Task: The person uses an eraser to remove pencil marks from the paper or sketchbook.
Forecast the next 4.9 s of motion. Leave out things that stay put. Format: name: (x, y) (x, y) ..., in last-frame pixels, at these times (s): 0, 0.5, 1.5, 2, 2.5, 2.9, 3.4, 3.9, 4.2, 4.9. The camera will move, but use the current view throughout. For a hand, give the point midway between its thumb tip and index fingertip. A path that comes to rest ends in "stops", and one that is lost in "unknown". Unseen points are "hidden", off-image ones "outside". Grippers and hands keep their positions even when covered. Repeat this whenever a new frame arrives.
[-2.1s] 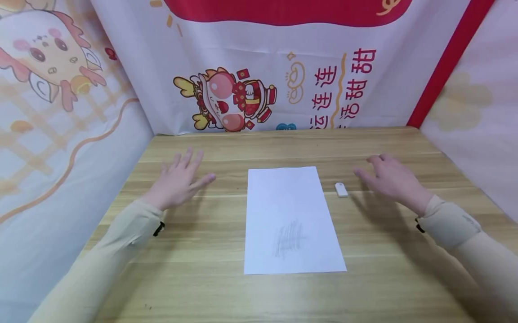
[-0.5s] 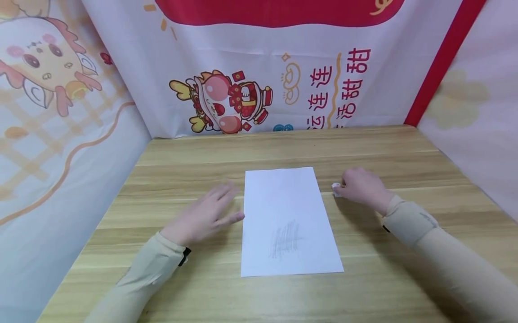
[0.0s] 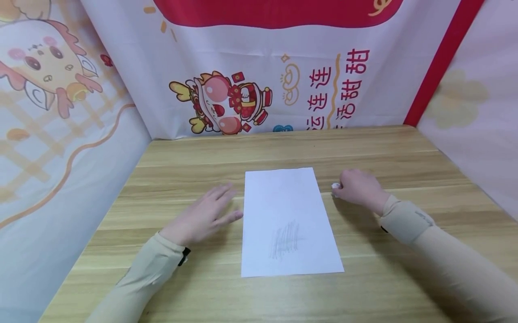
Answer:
small white eraser: (336, 188) (337, 187) (322, 204) (319, 210) (315, 224) (311, 234) (307, 232) (301, 231) (302, 228) (296, 235)
left hand: (236, 200) (236, 201) (248, 221) (244, 221) (249, 226) (256, 236) (253, 240) stops
right hand: (336, 191) (339, 192) (318, 209) (314, 215) (312, 227) (314, 238) (309, 235) (303, 234) (303, 232) (302, 238)

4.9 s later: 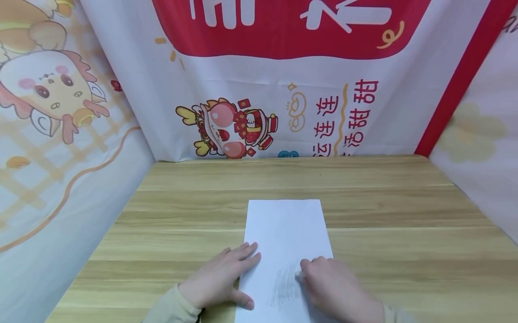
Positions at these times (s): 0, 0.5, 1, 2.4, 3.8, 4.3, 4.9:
small white eraser: (299, 275) (298, 279) (296, 279) (296, 261) stops
right hand: (306, 279) (305, 283) (306, 286) (300, 267) stops

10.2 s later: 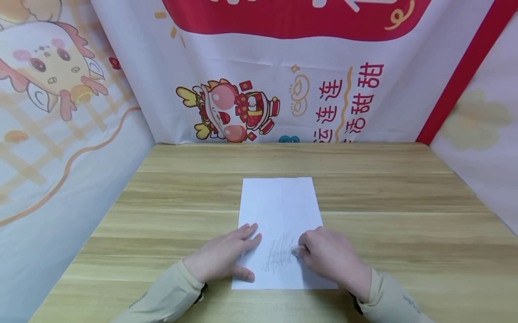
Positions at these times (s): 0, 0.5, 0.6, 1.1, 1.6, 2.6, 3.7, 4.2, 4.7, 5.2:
small white eraser: (297, 251) (296, 256) (296, 257) (292, 251) (291, 248) (289, 266) (293, 248) (293, 259) (294, 257) (294, 243)
right hand: (298, 254) (300, 258) (301, 258) (296, 255) (294, 255) (296, 262) (297, 253) (297, 259) (299, 257) (298, 242)

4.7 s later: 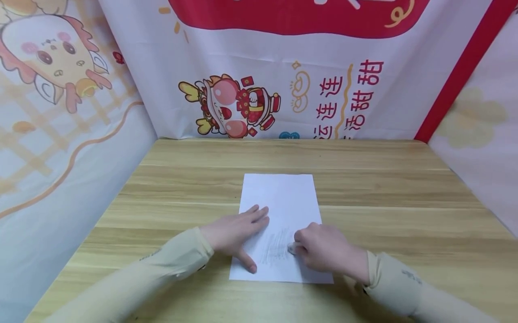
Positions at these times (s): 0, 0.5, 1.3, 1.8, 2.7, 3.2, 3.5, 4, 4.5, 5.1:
small white eraser: (293, 248) (293, 235) (293, 234) (291, 231) (286, 219) (299, 237) (284, 221) (297, 240) (290, 228) (288, 228)
right hand: (297, 248) (297, 234) (298, 235) (296, 233) (291, 224) (302, 235) (287, 223) (300, 238) (292, 231) (294, 229)

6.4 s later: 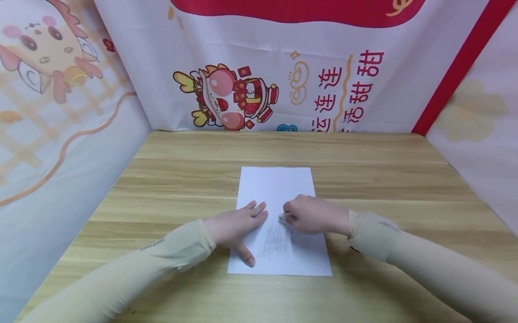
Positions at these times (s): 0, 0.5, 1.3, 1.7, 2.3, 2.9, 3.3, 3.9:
small white eraser: (282, 217) (292, 230) (279, 216) (297, 237) (282, 223) (276, 219) (295, 237) (287, 226)
right hand: (289, 220) (295, 228) (283, 219) (299, 234) (286, 225) (278, 220) (299, 235) (290, 227)

